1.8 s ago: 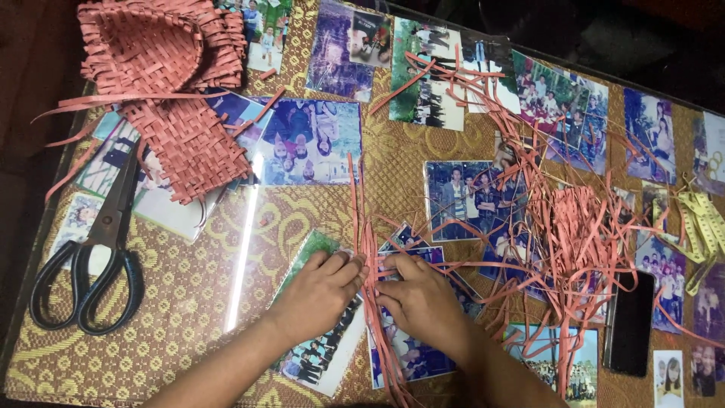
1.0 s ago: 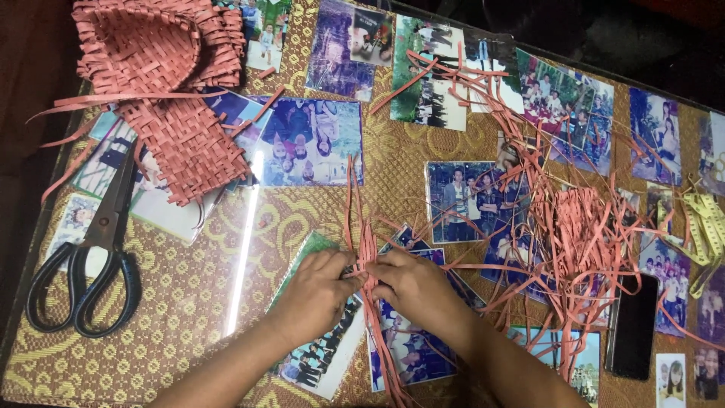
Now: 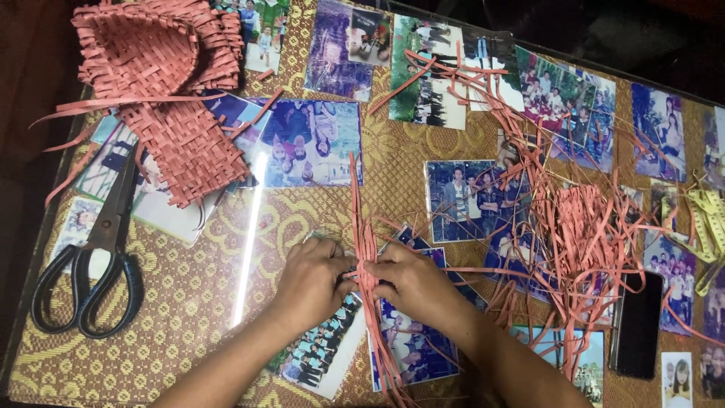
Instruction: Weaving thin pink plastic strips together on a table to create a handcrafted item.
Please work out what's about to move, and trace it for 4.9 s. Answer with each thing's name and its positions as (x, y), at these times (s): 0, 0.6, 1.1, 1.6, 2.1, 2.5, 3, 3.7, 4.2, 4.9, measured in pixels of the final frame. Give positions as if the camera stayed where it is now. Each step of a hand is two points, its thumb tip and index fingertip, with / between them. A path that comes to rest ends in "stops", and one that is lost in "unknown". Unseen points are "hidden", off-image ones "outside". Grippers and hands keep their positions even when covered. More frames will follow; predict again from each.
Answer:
right hand: (370, 297)/(368, 270) (376, 288)/(367, 269) (374, 288)/(368, 271) (371, 292)/(367, 272) (368, 293)/(373, 284) (372, 292)/(366, 271) (373, 291)/(364, 272) (387, 278)/(372, 271) (388, 277)/(375, 275) (393, 286)/(374, 286)

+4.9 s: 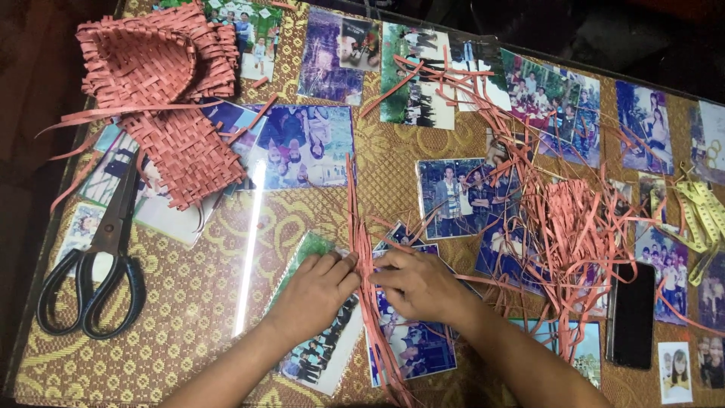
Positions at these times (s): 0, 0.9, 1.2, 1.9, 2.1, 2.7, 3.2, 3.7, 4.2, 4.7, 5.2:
left hand: (340, 288)/(354, 278) (349, 300)/(352, 285) (347, 299)/(353, 286) (338, 299)/(355, 278) (351, 299)/(355, 279) (347, 297)/(350, 286) (344, 290)/(350, 281) (344, 291)/(352, 285) (346, 283)/(355, 284) (352, 287)/(358, 286) (354, 295)/(359, 287)

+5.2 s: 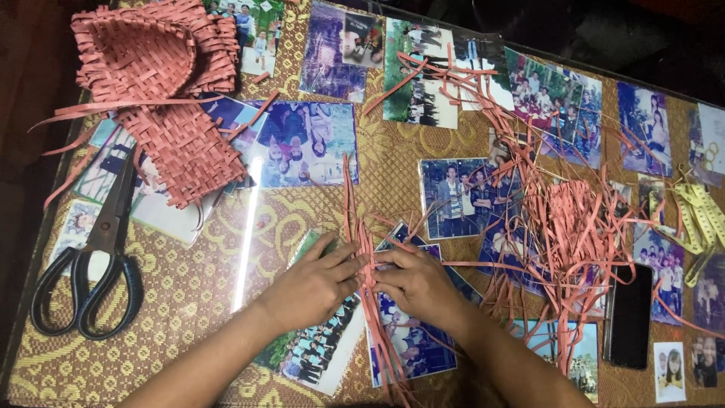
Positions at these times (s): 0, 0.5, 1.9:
left hand: (353, 296)/(359, 288) (371, 295)/(369, 283) (353, 299)/(378, 278)
right hand: (374, 288)/(372, 278) (371, 288)/(372, 275) (375, 284)/(386, 239)

